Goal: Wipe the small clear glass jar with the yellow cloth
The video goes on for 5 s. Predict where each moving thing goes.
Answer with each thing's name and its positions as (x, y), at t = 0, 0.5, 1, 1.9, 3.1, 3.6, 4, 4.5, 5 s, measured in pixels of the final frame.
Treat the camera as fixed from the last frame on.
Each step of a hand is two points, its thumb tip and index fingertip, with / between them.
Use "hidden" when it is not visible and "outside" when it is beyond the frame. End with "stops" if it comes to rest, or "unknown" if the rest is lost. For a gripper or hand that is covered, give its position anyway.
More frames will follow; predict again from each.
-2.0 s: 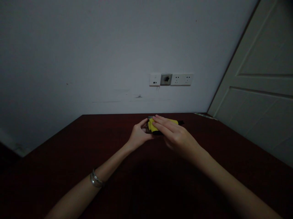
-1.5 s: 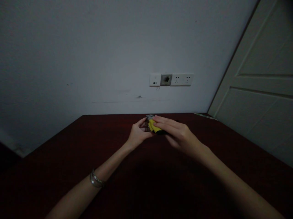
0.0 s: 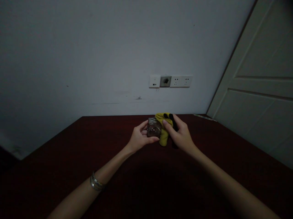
small clear glass jar: (154, 128) (153, 125) (154, 126) (154, 126) (150, 132) (148, 132) (151, 132) stops
yellow cloth with black trim: (166, 127) (166, 125) (165, 127) (165, 130) (156, 129) (154, 132) (158, 129) (160, 128) (162, 126)
left hand: (159, 139)/(154, 122) (157, 131)/(156, 125) (157, 130)/(159, 127) (162, 141)/(153, 118) (158, 147)/(152, 121) (156, 146)/(152, 121) (158, 145)/(153, 120) stops
right hand: (163, 122)/(161, 120) (159, 135)/(164, 113) (154, 140)/(161, 112) (162, 127)/(158, 112) (161, 136)/(152, 124) (159, 139)/(149, 128) (162, 135)/(152, 125) (165, 133)/(155, 124) (165, 130)/(157, 122)

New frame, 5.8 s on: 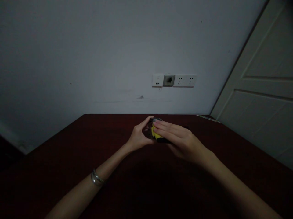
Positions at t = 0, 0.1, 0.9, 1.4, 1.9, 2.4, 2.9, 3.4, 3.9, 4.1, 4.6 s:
yellow cloth with black trim: (160, 134) (159, 132) (164, 128) (165, 128) (168, 128) (167, 127) (164, 128) (158, 133) (164, 135) (160, 129) (158, 131)
left hand: (159, 142)/(154, 117) (159, 143)/(153, 117) (160, 145)/(152, 119) (160, 143)/(153, 120) (160, 146)/(154, 121) (160, 145)/(155, 121) (159, 141)/(153, 120) (158, 141)/(152, 120) (160, 140)/(156, 123) (162, 145)/(155, 121) (160, 141)/(154, 119)
right hand: (165, 140)/(153, 129) (166, 138)/(155, 128) (167, 132)/(159, 121) (166, 131)/(160, 119) (168, 130)/(163, 118) (168, 130)/(163, 119) (166, 132)/(159, 121) (164, 139)/(152, 131) (164, 140)/(150, 135) (168, 134)/(155, 126) (165, 134)/(153, 127)

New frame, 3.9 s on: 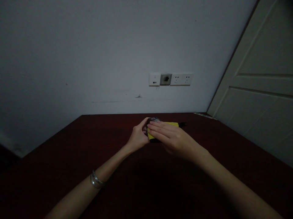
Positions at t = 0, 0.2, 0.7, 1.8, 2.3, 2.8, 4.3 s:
yellow cloth with black trim: (163, 131) (158, 126) (157, 128) (161, 126) (159, 128) stops
right hand: (163, 136)/(149, 132) (167, 130)/(154, 123) (163, 131)/(152, 124) (165, 130)/(156, 120) (164, 132)/(154, 123) (162, 135)/(150, 128) (162, 133)/(152, 124)

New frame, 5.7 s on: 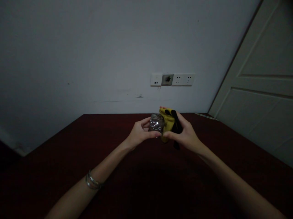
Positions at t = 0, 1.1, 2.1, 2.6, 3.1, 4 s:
yellow cloth with black trim: (170, 123) (167, 124) (169, 123) (165, 124) (164, 124) (163, 127)
left hand: (162, 136)/(159, 119) (162, 143)/(157, 114) (162, 139)/(155, 120) stops
right hand: (162, 132)/(163, 108) (156, 132)/(160, 114) (165, 123)/(162, 110) (166, 131)/(158, 118) (165, 129)/(157, 117) (167, 131)/(156, 122)

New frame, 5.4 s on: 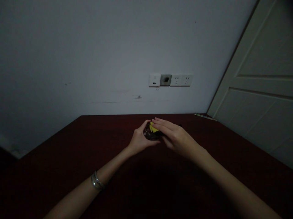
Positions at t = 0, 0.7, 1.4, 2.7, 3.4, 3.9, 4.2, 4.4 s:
small clear glass jar: (150, 131) (149, 125) (148, 127) (150, 126) (149, 123) (149, 123) (151, 125) (148, 123)
left hand: (159, 142)/(152, 122) (157, 138)/(147, 118) (158, 138)/(150, 120) (158, 136)/(151, 121) (157, 134)/(153, 120) (157, 134)/(154, 121) (157, 134)/(154, 125) (156, 133)/(153, 123)
right hand: (164, 133)/(150, 125) (165, 136)/(149, 129) (166, 134)/(151, 126) (166, 132)/(153, 123) (168, 134)/(153, 125) (169, 133)/(155, 123) (171, 131)/(156, 122) (170, 133)/(155, 125)

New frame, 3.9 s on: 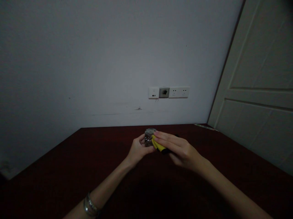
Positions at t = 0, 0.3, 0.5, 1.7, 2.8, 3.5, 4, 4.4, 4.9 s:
small clear glass jar: (149, 137) (151, 139) (149, 138) (154, 139) (152, 140) (151, 145) (153, 147) (152, 143) (152, 142)
yellow cloth with black trim: (160, 145) (161, 142) (160, 146) (166, 141) (166, 145) (165, 141) (157, 141) (155, 145) (155, 146)
left hand: (158, 149)/(154, 135) (158, 149)/(155, 139) (157, 148)/(154, 137) (162, 149)/(160, 141) (160, 153)/(150, 132) (161, 159)/(151, 132) (160, 159)/(153, 133) (158, 155)/(154, 132) (155, 152)/(154, 131)
right hand: (170, 148)/(155, 139) (171, 146)/(156, 137) (171, 149)/(155, 140) (156, 156)/(159, 125) (157, 149)/(157, 129) (164, 144)/(158, 134) (166, 146)/(153, 139) (163, 149)/(151, 144) (163, 150)/(151, 145)

